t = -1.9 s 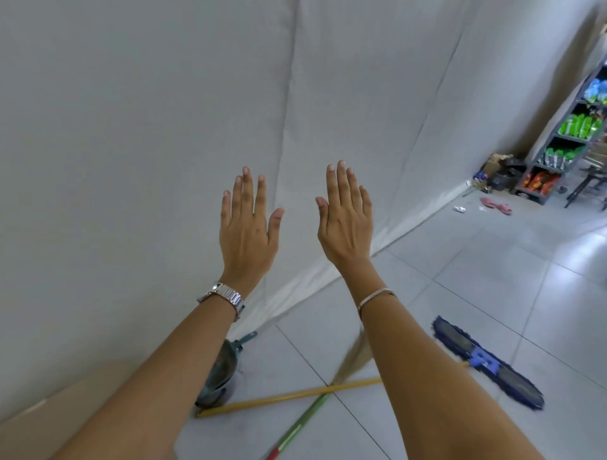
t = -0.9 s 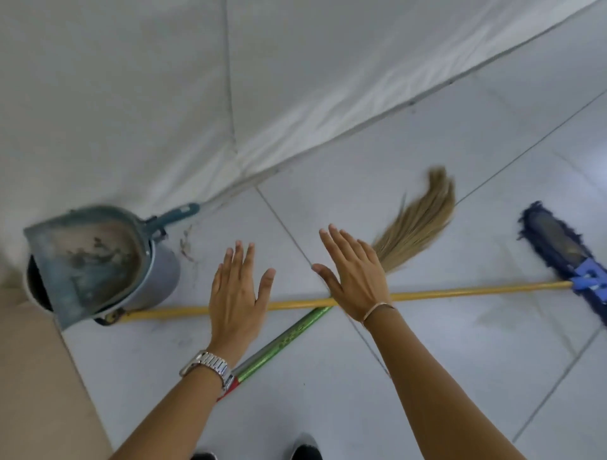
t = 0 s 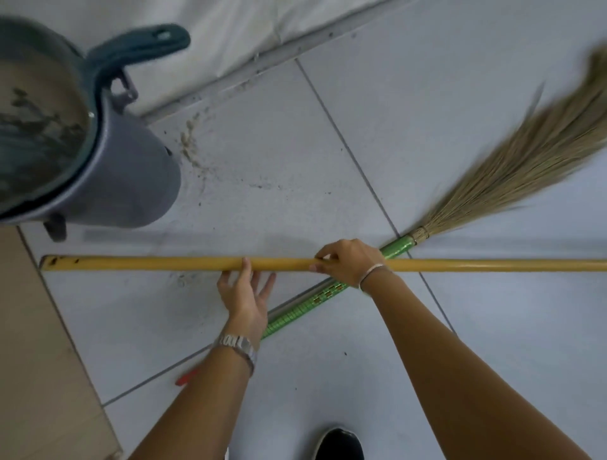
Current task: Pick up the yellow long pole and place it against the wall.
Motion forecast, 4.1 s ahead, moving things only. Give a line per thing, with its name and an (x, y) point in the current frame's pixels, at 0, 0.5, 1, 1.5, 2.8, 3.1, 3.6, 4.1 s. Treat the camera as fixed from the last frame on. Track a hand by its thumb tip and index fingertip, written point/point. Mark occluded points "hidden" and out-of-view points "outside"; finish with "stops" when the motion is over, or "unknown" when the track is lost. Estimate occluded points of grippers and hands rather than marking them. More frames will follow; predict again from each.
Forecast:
blue flat mop with long yellow pole: (417, 266) outside hidden hidden hidden hidden hidden hidden
left hand: (250, 259)/(242, 259) (198, 62)/(72, 64) unknown
right hand: (309, 263)/(315, 257) (459, 155)/(428, 150) unknown

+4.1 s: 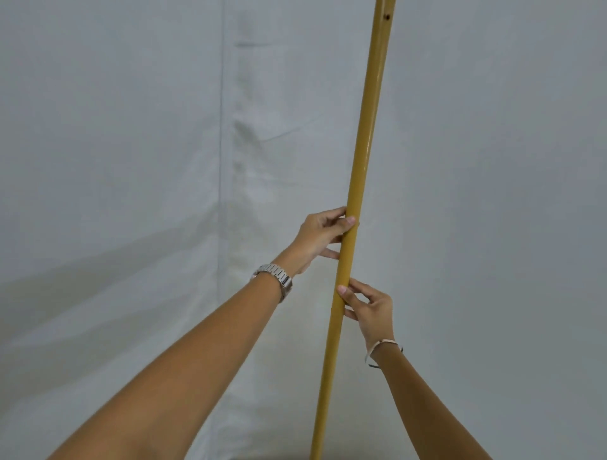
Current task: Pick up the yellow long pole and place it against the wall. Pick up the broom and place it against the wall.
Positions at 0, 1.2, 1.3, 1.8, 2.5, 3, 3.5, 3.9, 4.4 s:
blue flat mop with long yellow pole: (333, 337) (345, 303) (345, 306) outside stops
left hand: (353, 218)/(354, 213) (351, 219)/(357, 218) (348, 218)/(356, 220) (344, 224)/(342, 215) outside outside outside outside outside
right hand: (339, 287)/(342, 278) (350, 274)/(353, 272) (356, 278)/(353, 272) (400, 307)/(397, 296) outside outside outside outside outside

